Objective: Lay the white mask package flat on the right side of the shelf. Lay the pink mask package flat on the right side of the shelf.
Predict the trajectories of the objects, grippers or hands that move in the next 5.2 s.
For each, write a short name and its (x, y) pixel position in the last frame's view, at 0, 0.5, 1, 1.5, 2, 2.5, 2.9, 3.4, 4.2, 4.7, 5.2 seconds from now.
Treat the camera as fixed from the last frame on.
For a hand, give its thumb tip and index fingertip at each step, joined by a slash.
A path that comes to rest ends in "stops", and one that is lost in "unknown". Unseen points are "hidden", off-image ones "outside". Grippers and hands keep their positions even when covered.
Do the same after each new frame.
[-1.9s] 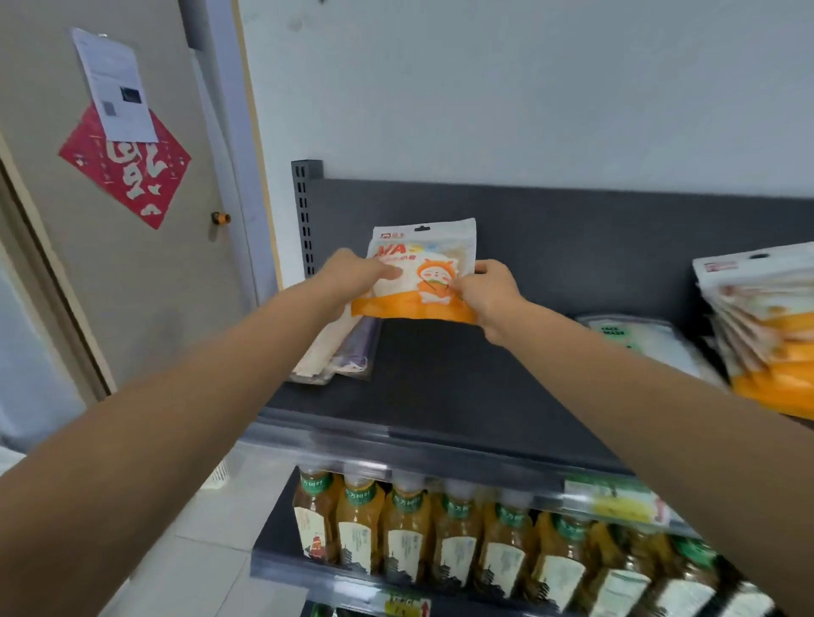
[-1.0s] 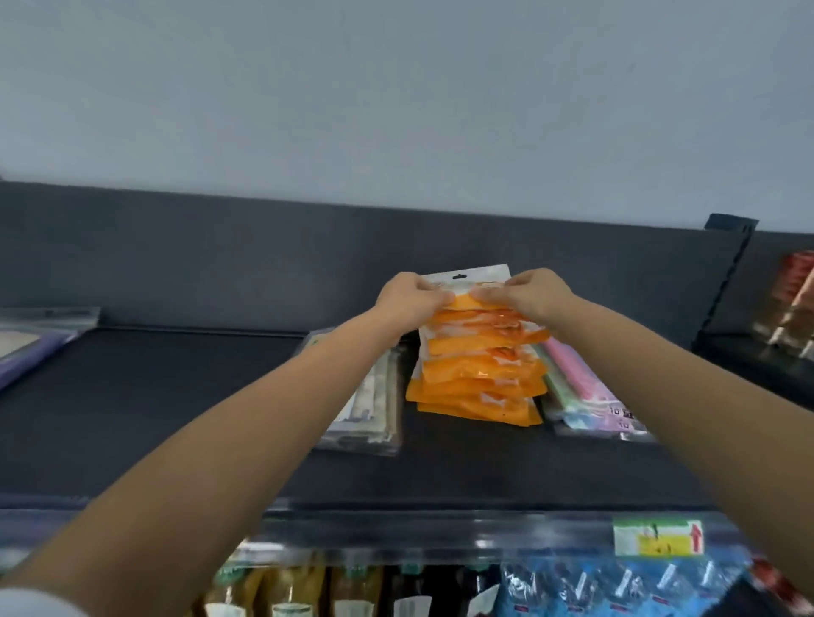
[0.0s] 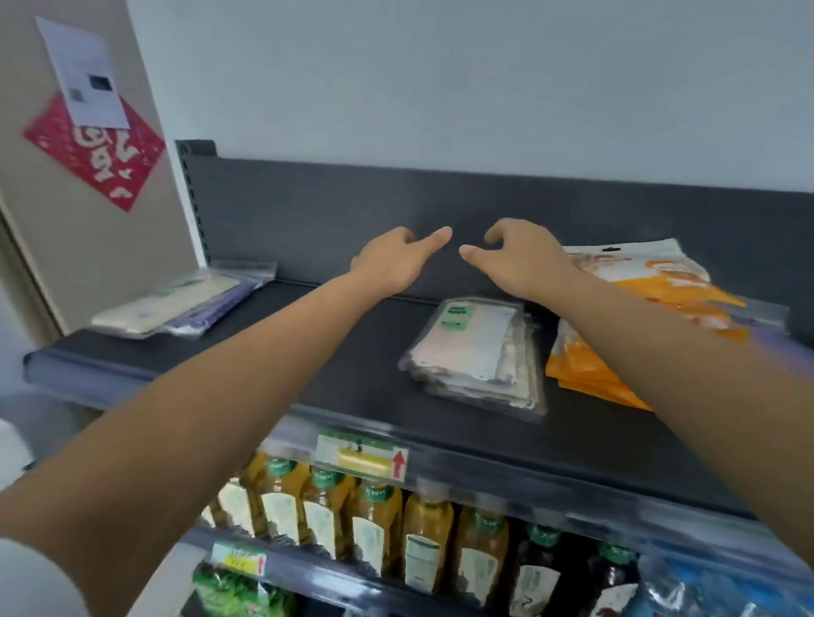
white mask package with green label: (165, 303) (165, 303) (182, 305) (280, 282) (468, 317) (466, 333) (483, 328) stops
pink and purple mask package: (216, 305) (216, 305) (216, 305) (216, 305) (216, 305) (216, 305) (216, 305) (221, 296) (516, 243) outside outside
left hand: (449, 224)/(422, 261) (205, 273)/(180, 267) (175, 267)/(169, 281) (271, 251)/(269, 266) (456, 292)/(448, 312) (422, 278)/(402, 285) (242, 272)/(216, 277) (198, 285)/(186, 280) (504, 230)/(486, 225) outside outside
right hand: (458, 242)/(481, 232) (222, 289)/(242, 302) (205, 294)/(207, 317) (302, 259)/(302, 285) (477, 314)/(500, 327) (440, 287)/(469, 286) (276, 291)/(301, 315) (232, 311)/(236, 312) (549, 267)/(555, 273) outside outside

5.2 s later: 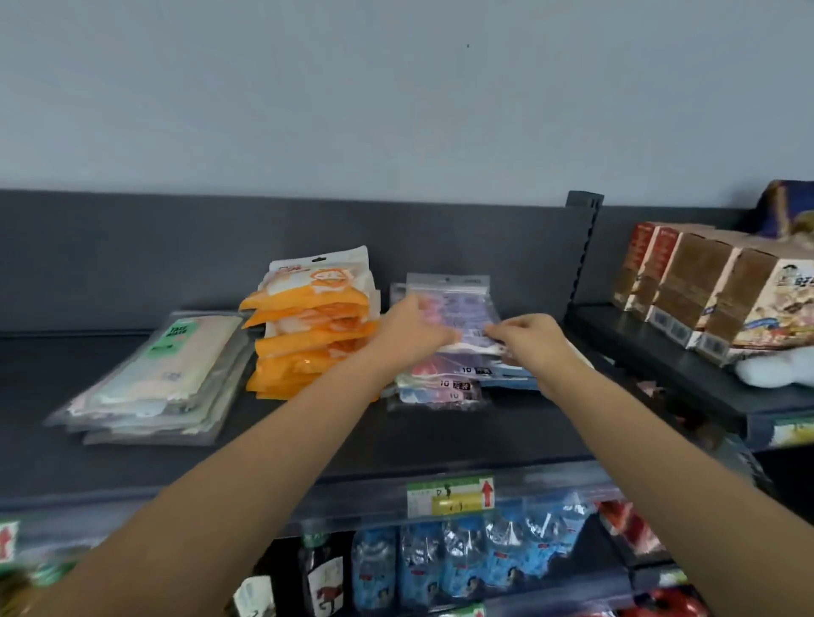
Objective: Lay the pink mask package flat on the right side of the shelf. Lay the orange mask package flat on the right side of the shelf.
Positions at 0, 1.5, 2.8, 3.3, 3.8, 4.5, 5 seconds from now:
white mask package with green label: (172, 360) (172, 360) (171, 350) (41, 354) outside outside outside
pink and purple mask package: (452, 315) (425, 326) (443, 314) stops
stack of white mask packages: (163, 384) (163, 384) (175, 374) (52, 381) outside outside outside
left hand: (459, 332)/(440, 303) (414, 298)/(390, 270) (149, 367)/(131, 361) (17, 373)/outside outside outside (168, 278)/(176, 290)
right hand: (484, 326)/(493, 342) (422, 301)/(430, 288) (160, 370)/(213, 361) (11, 382)/(84, 359) outside outside (256, 239)/(304, 268)

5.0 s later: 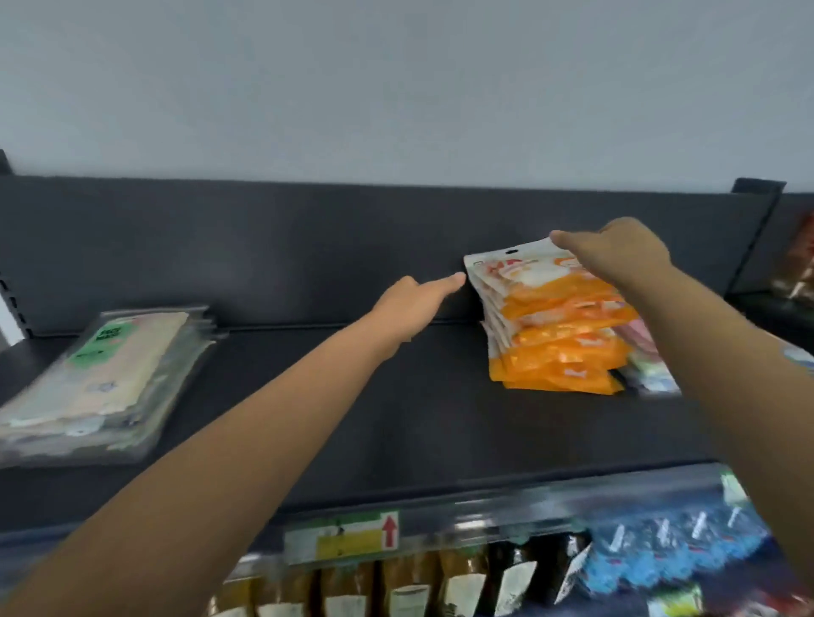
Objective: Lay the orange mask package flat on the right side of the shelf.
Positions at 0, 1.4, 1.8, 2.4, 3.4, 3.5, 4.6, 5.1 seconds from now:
orange mask package: (541, 276) (474, 283) (320, 291) (320, 291) (335, 318) (334, 316) (349, 304) (363, 348)
stack of orange mask packages: (553, 321) (478, 332) (327, 345) (326, 344) (343, 367) (342, 364) (348, 347) (359, 390)
left hand: (463, 269)/(419, 282) (458, 281)/(450, 316) (288, 288)/(306, 320) (295, 284)/(320, 296) (312, 300)/(322, 309) (312, 297)/(326, 305) (320, 276)/(333, 286) (328, 294)/(333, 297)
right hand: (553, 228)/(582, 258) (505, 287)/(492, 325) (368, 281)/(364, 330) (375, 292)/(341, 306) (373, 290)/(345, 307) (374, 287)/(348, 305) (376, 264)/(355, 283) (364, 282)/(366, 296)

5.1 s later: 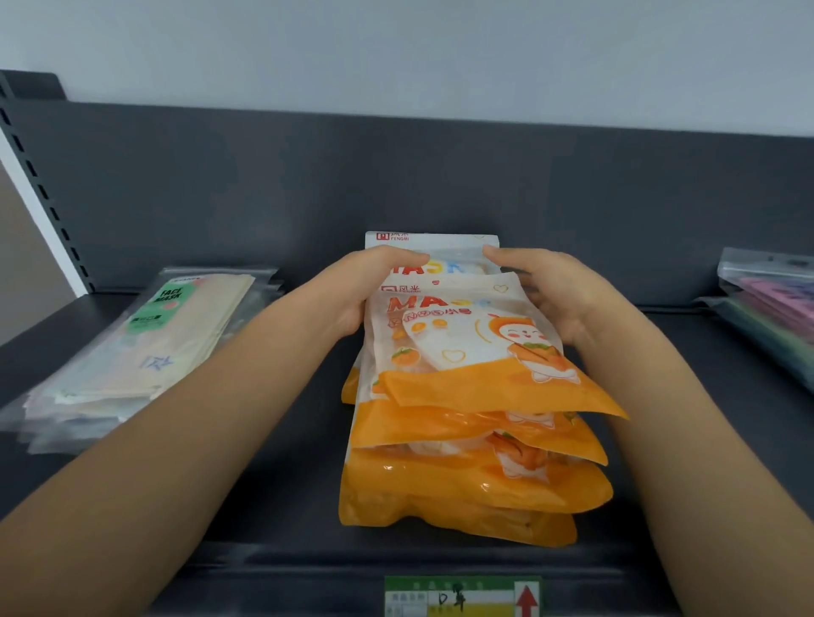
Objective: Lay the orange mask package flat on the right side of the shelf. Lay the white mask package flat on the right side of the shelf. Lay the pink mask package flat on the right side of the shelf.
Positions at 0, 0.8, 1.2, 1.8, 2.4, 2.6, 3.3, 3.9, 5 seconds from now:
white mask package with green label: (159, 333) (159, 333) (170, 329) (252, 317) (227, 323) (227, 323) hidden hidden hidden
pink and purple mask package: (782, 290) (782, 290) (782, 290) (782, 290) (782, 290) (782, 290) (769, 319) (733, 316) (734, 327)
stack of white mask packages: (146, 356) (146, 356) (173, 359) (255, 352) (233, 312) stops
stack of pink mask packages: (778, 318) (778, 318) (778, 318) (778, 318) (778, 318) (778, 318) (780, 352) (747, 356) (765, 371)
left hand: (428, 265)/(429, 268) (291, 241)/(273, 241) (148, 340)/(119, 348) (224, 333)/(189, 331) (751, 236)/(612, 168) outside outside outside/(780, 358) (808, 354)/(715, 338)
right hand: (480, 251)/(476, 270) (391, 185)/(423, 166) (178, 366)/(220, 359) (230, 338)/(268, 327) (711, 247)/(803, 265) outside outside outside outside

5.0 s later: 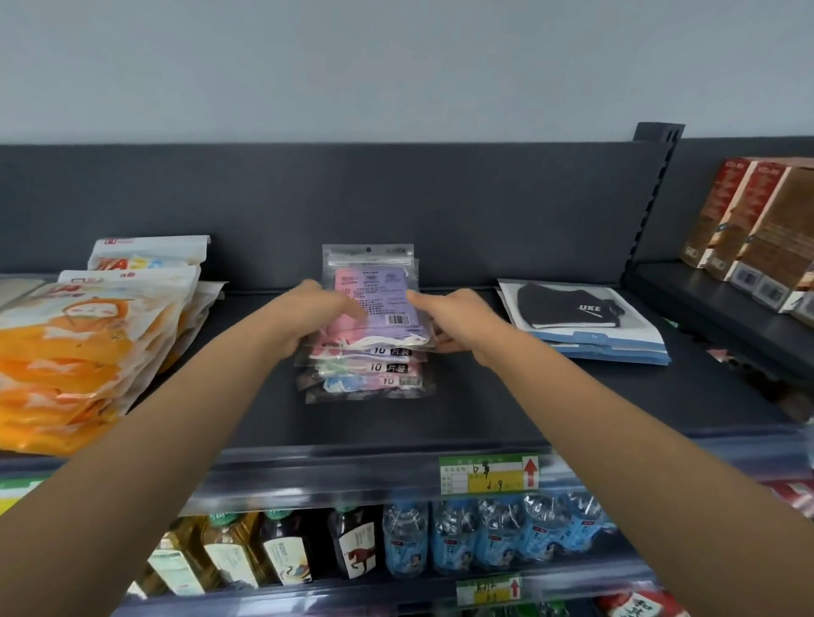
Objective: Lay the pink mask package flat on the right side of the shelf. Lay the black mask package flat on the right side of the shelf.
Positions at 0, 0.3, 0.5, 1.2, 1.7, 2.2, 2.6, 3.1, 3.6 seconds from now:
stack of black mask packages: (580, 319) (580, 319) (589, 316) (552, 315) (568, 265) (572, 260) (562, 265) (545, 318) (543, 323)
left hand: (367, 314)/(337, 308) (501, 274)/(453, 236) (566, 309)/(508, 291) (529, 314)/(489, 308) (528, 318)/(501, 267) (534, 317)/(498, 250) (524, 319)/(493, 286) (518, 321)/(484, 306) (516, 326)/(482, 319)
right hand: (404, 290)/(419, 318) (556, 285)/(590, 303) (602, 306)/(640, 323) (571, 315)/(577, 309) (578, 317)/(610, 263) (575, 319)/(617, 260) (567, 325)/(598, 274) (559, 329)/(559, 317) (558, 336)/(560, 318)

